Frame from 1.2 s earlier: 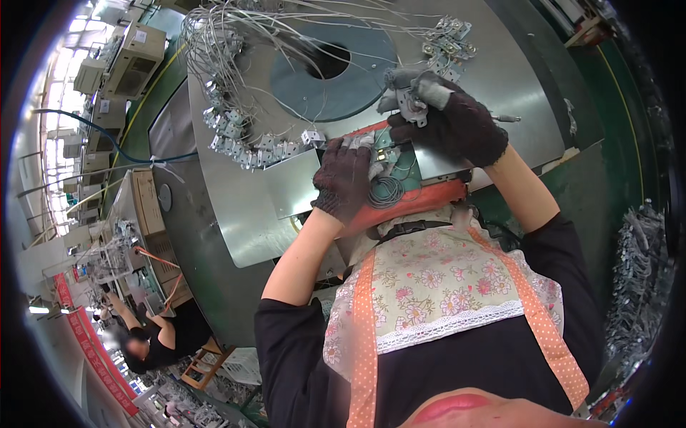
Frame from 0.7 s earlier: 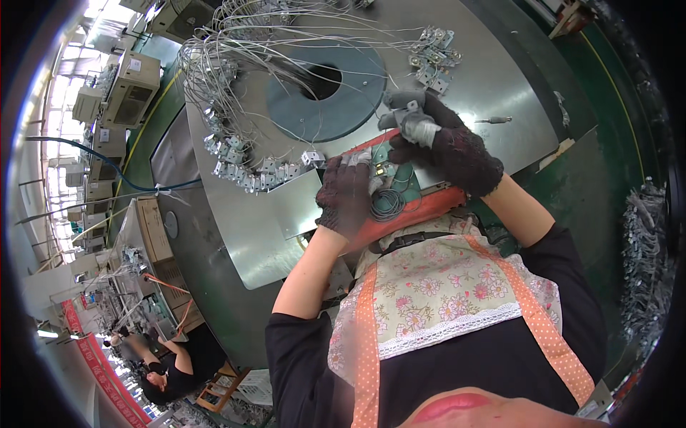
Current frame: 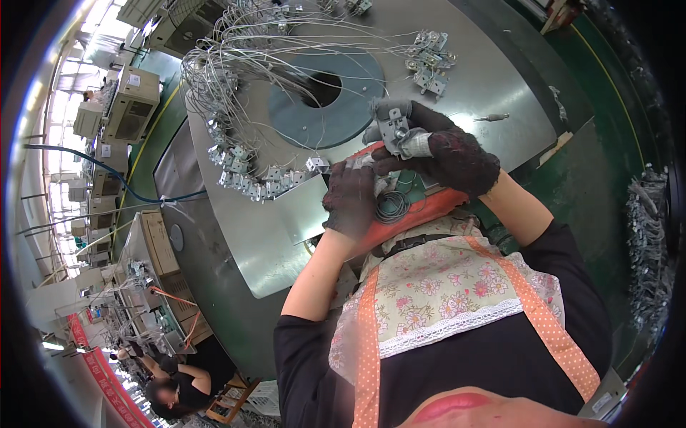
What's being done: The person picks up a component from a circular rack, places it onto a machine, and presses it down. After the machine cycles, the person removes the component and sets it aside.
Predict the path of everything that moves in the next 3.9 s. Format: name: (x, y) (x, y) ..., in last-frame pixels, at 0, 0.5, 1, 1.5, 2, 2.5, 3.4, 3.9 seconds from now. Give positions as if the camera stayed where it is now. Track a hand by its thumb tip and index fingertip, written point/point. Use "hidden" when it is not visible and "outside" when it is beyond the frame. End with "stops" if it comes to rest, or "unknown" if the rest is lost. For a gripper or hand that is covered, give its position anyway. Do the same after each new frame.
metal thermostat with thin tube: (394, 129) (396, 135) (393, 135) (410, 131) hidden hidden (442, 70) (439, 63)
metal thermostat with thin tube: (317, 165) (317, 165) (317, 165) (317, 165) (326, 164) (334, 162) (388, 171) (388, 173)
left hand: (377, 182)/(373, 164) (383, 185)/(379, 164) (386, 185)/(380, 163) (384, 163)/(373, 149) (300, 156)/(301, 144) (341, 173)/(330, 160) (386, 183)/(370, 158) (379, 181)/(369, 157)
right hand: (431, 135)/(381, 107) (404, 150)/(376, 115) (406, 151)/(378, 117) (422, 146)/(402, 118) (386, 177)/(373, 171) (381, 188)/(362, 156) (444, 90)/(439, 72) (492, 89)/(479, 68)

